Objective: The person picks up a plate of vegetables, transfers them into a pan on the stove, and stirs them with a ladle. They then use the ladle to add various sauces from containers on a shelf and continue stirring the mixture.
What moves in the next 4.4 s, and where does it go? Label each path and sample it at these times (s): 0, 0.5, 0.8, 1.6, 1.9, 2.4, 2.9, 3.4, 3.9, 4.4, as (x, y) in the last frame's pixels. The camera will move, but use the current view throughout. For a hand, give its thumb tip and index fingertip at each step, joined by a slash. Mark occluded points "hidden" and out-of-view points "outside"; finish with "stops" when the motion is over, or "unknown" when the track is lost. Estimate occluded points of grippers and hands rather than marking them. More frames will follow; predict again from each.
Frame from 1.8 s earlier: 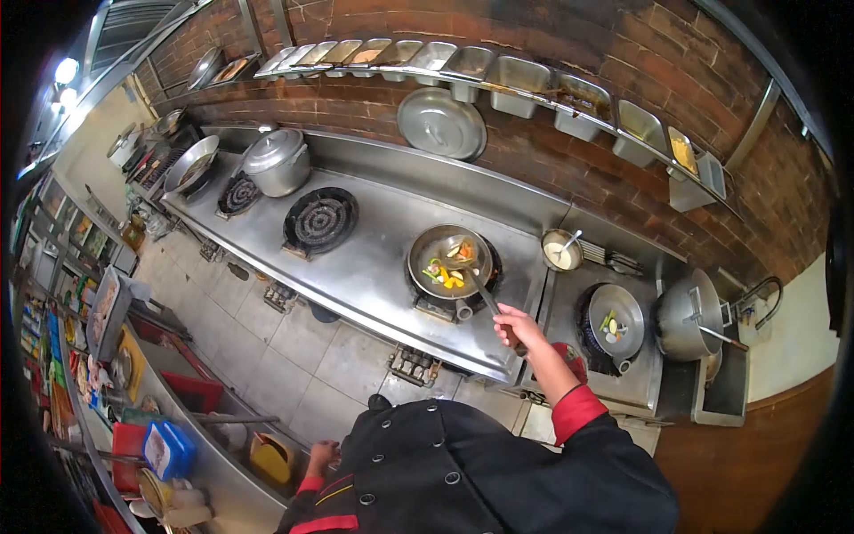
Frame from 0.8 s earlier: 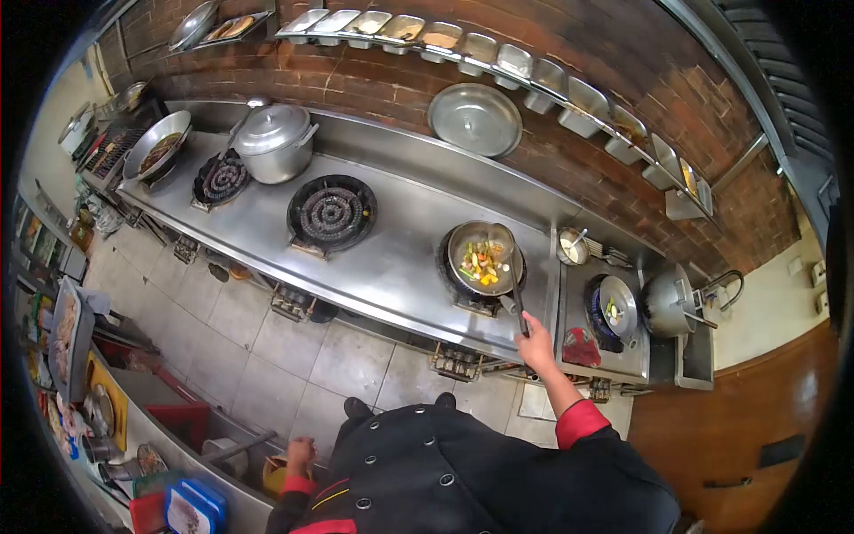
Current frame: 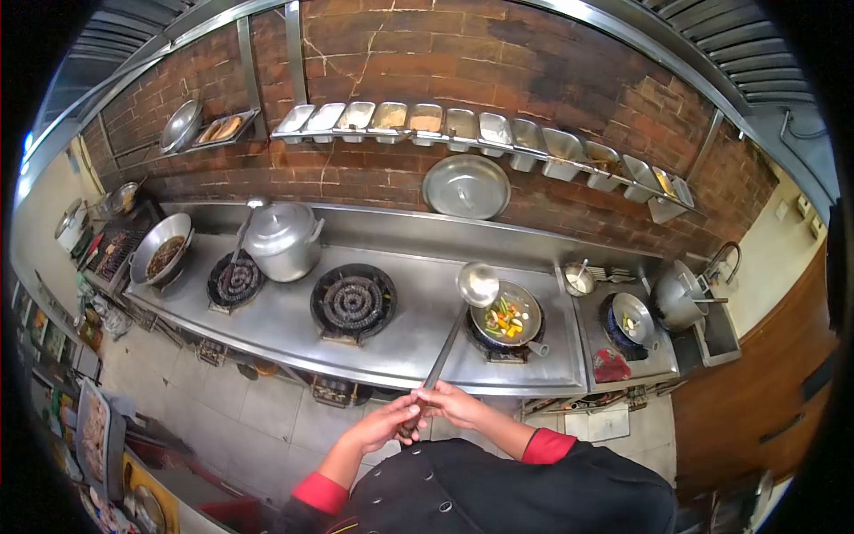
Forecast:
long steel ladle with wooden handle: (447, 344) (404, 269) (394, 244) (394, 218) (396, 204) (401, 203) (407, 207) (413, 200) (429, 187) (430, 185)
small wooden-handled seasoning spoon: (451, 136) (451, 136) (453, 129) (471, 109) (479, 108) (470, 168) (504, 113) (501, 126) (519, 123) (504, 133)
left hand: (416, 406)/(424, 398) (382, 342)/(390, 327) (362, 319)/(373, 299) (360, 287)/(374, 270) (362, 268)/(377, 256) (362, 264)/(380, 248) (376, 264)/(391, 252) (385, 258)/(398, 249) (400, 234)/(417, 226) (403, 232)/(418, 224)
right hand: (421, 387)/(415, 389) (463, 162)/(467, 145) (450, 136)/(449, 125) (472, 100)/(472, 105) (488, 100)/(485, 103) (477, 166)/(477, 163) (504, 108)/(504, 110) (504, 114)/(506, 122) (537, 112)/(533, 117) (512, 122)/(513, 130)

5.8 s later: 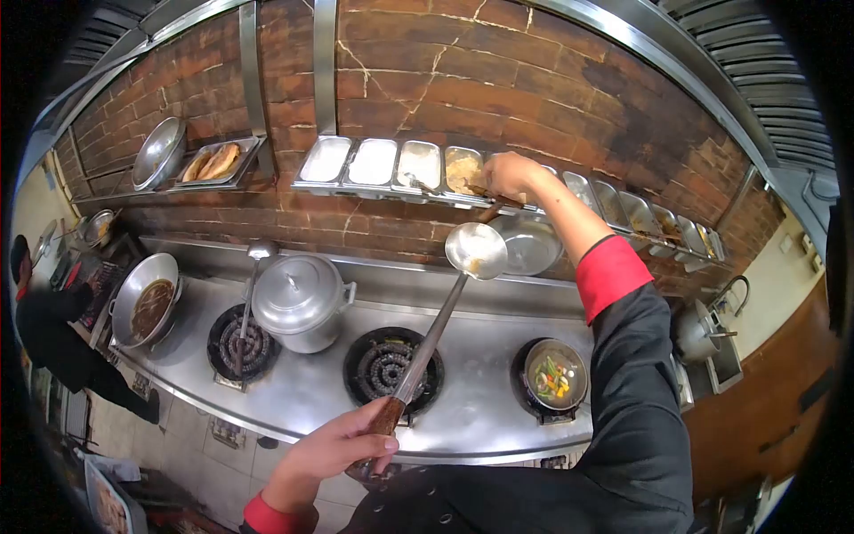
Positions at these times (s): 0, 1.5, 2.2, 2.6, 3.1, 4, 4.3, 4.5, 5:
long steel ladle with wooden handle: (432, 336) (446, 335) (448, 345) (448, 344) (421, 344) (287, 344) (277, 338) (268, 334) (251, 335)
small wooden-handled seasoning spoon: (483, 182) (489, 180) (492, 179) (503, 216) (491, 166) (417, 150) (423, 161) (376, 139) (372, 159)
left hand: (396, 442)/(412, 403) (413, 450)/(425, 407) (424, 458)/(425, 412) (407, 451)/(423, 408) (380, 454)/(401, 410) (257, 443)/(282, 410) (245, 432)/(271, 400) (235, 428)/(265, 398) (224, 430)/(253, 397)
right hand: (493, 188)/(494, 181) (503, 174)/(503, 173) (502, 181)/(500, 183) (536, 216)/(518, 210) (513, 169)/(506, 165) (442, 144)/(439, 145) (448, 158)/(453, 158) (405, 139)/(399, 135) (390, 152)/(393, 151)

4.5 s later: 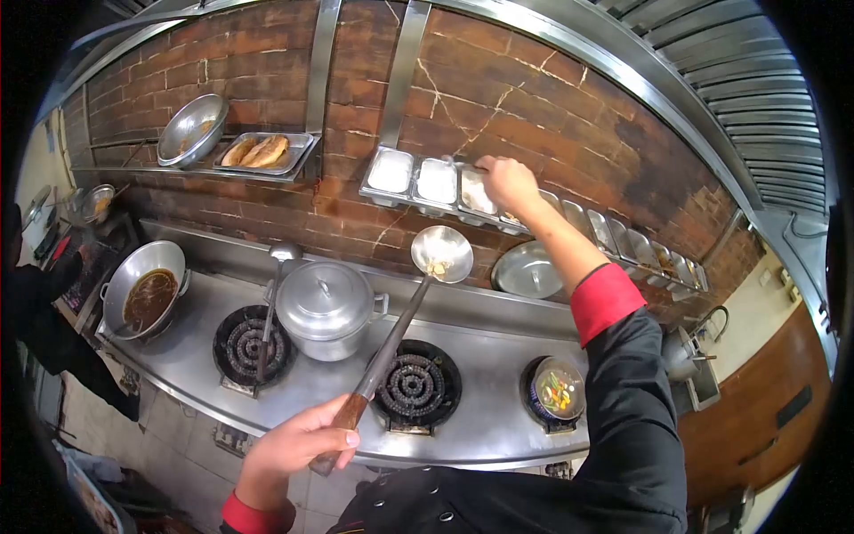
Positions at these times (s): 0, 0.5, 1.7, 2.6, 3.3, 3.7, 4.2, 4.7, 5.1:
long steel ladle with wooden handle: (395, 334) (377, 335) (468, 410) (605, 423) (586, 432) (599, 426) (599, 421) (599, 406) (562, 439)
small wooden-handled seasoning spoon: (470, 164) (454, 180) (510, 225) hidden hidden hidden hidden hidden hidden
left hand: (359, 435)/(376, 400) (346, 439)/(364, 400) (463, 463)/(469, 450) (497, 492)/(488, 494) outside outside outside outside outside
right hand: (491, 169)/(482, 164) (469, 176)/(467, 175) (489, 394)/(494, 392) (607, 448)/(605, 442) (589, 453)/(586, 444) (602, 440)/(600, 439) (602, 443)/(600, 431) (601, 427)/(599, 425) (574, 465)/(573, 466)

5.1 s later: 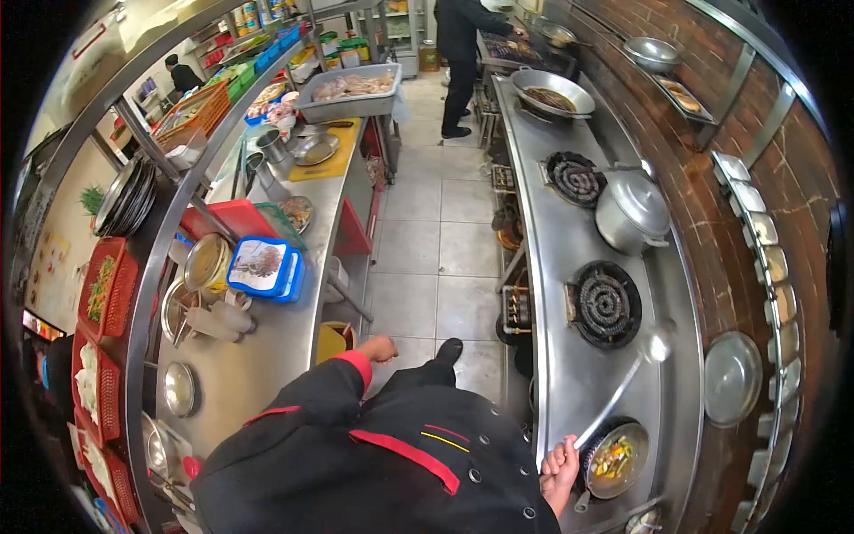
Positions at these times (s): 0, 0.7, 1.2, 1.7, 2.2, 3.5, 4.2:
long steel ladle with wooden handle: (608, 406) (432, 253) (344, 229) (267, 235) (261, 244) (270, 276) (272, 286)
blue-rimmed plastic container lid: (259, 264) (259, 264) (245, 262) (224, 272) (219, 288) (220, 306) (224, 279)
left hand: (397, 353)/(393, 354) (287, 268)/(280, 259) (244, 271)/(239, 267) (225, 281)/(218, 281) (229, 291)/(223, 290) (236, 324)/(229, 325) (233, 309)/(223, 307)
right hand: (570, 438)/(569, 438) (453, 311)/(458, 313) (386, 241)/(389, 238) (310, 231)/(298, 220) (305, 235)/(287, 227) (302, 288)/(302, 276) (296, 318)/(304, 300)

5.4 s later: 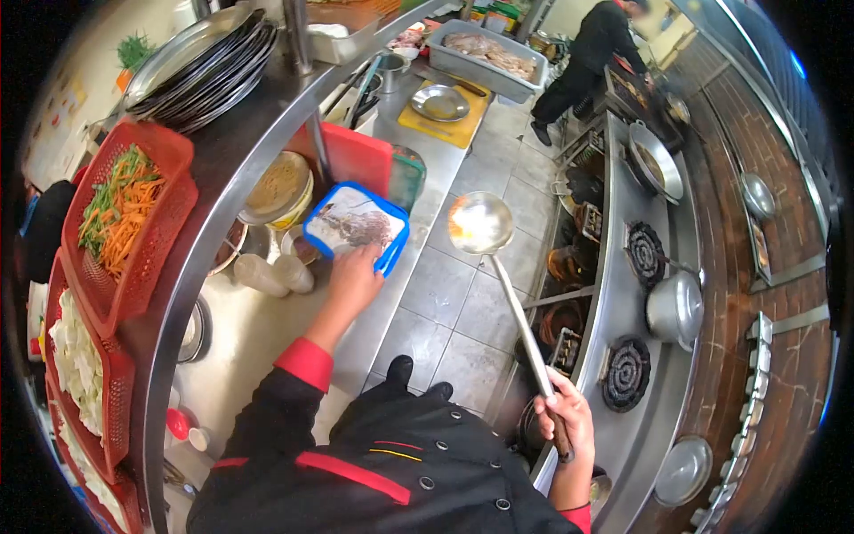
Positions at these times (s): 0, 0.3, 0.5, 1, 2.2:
long steel ladle with wooden handle: (516, 310) (581, 355) (605, 396) outside outside
blue-rimmed plastic container lid: (355, 227) (362, 228) (372, 235) (375, 245) (375, 245)
left hand: (377, 267)/(376, 255) (388, 263)/(391, 247) (410, 284)/(413, 259) (416, 419)/(421, 408) (393, 454)/(392, 451)
right hand: (553, 394)/(546, 368) (588, 432)/(587, 406) (598, 466)/(600, 443) outside outside

